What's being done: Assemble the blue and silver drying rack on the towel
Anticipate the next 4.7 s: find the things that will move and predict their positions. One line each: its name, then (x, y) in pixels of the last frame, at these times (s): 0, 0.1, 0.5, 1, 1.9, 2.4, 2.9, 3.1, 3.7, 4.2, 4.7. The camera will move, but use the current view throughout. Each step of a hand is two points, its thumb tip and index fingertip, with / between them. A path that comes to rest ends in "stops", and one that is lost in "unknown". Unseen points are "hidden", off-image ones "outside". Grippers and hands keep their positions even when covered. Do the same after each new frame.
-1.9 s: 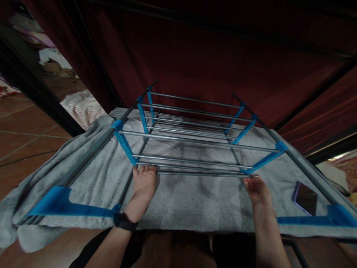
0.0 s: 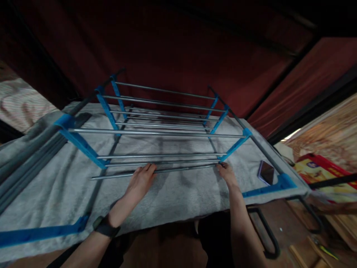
silver metal rod: (166, 170) (163, 170) (166, 169) (168, 171) (168, 169) (171, 168) (172, 166) (172, 166) (172, 164) (167, 160) (164, 154)
left hand: (153, 174)/(156, 172) (153, 173)/(155, 172) (156, 173)/(157, 170) (159, 175)/(160, 172) (158, 177)/(158, 172) (158, 175)/(157, 170) (160, 174)/(159, 169) (160, 175)/(159, 169) (159, 173)/(160, 167) (157, 167)/(160, 161) (156, 160)/(158, 152)

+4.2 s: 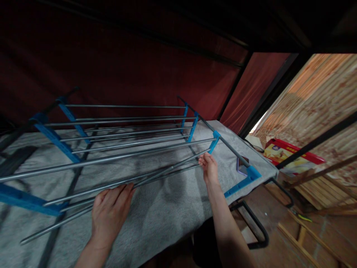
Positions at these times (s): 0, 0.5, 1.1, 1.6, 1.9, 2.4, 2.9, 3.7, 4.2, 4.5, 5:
silver metal rod: (144, 182) (139, 176) (144, 173) (140, 175) (142, 171) (145, 168) (142, 168) (146, 165) (137, 167) stops
left hand: (133, 193)/(135, 185) (130, 186)/(131, 177) (130, 182)/(132, 175) (130, 182)/(132, 175) (129, 179)/(132, 172) (130, 179)/(132, 172) (103, 193)/(98, 183) outside/(10, 190) outside/(9, 186) outside/(9, 191) outside/(6, 189)
right hand: (206, 155)/(207, 155) (209, 157)/(214, 148) (207, 158)/(214, 149) (205, 157)/(213, 148) (205, 157)/(213, 149) (176, 170)/(173, 162) (165, 168)/(159, 161) (165, 165)/(159, 158) (76, 194)/(56, 184) (22, 200)/(10, 196) (19, 200)/(15, 199)

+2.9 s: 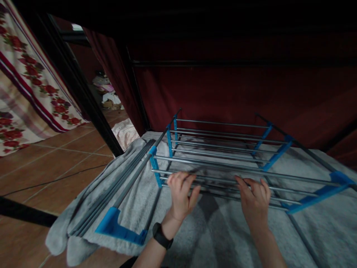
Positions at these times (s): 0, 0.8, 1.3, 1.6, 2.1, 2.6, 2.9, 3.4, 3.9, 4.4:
left hand: (196, 186)/(194, 177) (147, 158)/(155, 161) (149, 158)/(155, 159) (151, 158)/(155, 161) (151, 157)/(155, 160) (149, 158)/(153, 164) (148, 158)/(151, 166) (147, 161)/(150, 166) unknown
right hand: (240, 187)/(236, 178) (241, 185)/(237, 175) (180, 178)/(173, 166) (160, 169)/(156, 164) (159, 168)/(157, 166) (154, 168)/(157, 167) stops

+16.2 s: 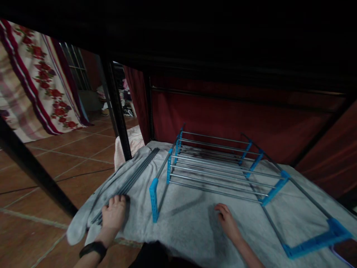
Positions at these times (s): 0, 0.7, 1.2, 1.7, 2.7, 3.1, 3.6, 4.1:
silver metal rod: (133, 181) (131, 184) (174, 205) (232, 234) (214, 202) (212, 200) (213, 202) (222, 203)
left hand: (121, 206)/(124, 200) (124, 205)/(121, 210) unknown
right hand: (220, 216)/(214, 210) outside (246, 257)/(241, 242) (274, 222)/(274, 222) (271, 219)/(271, 215) (262, 210)/(263, 207) (262, 209)/(264, 209) (275, 215)/(284, 214)

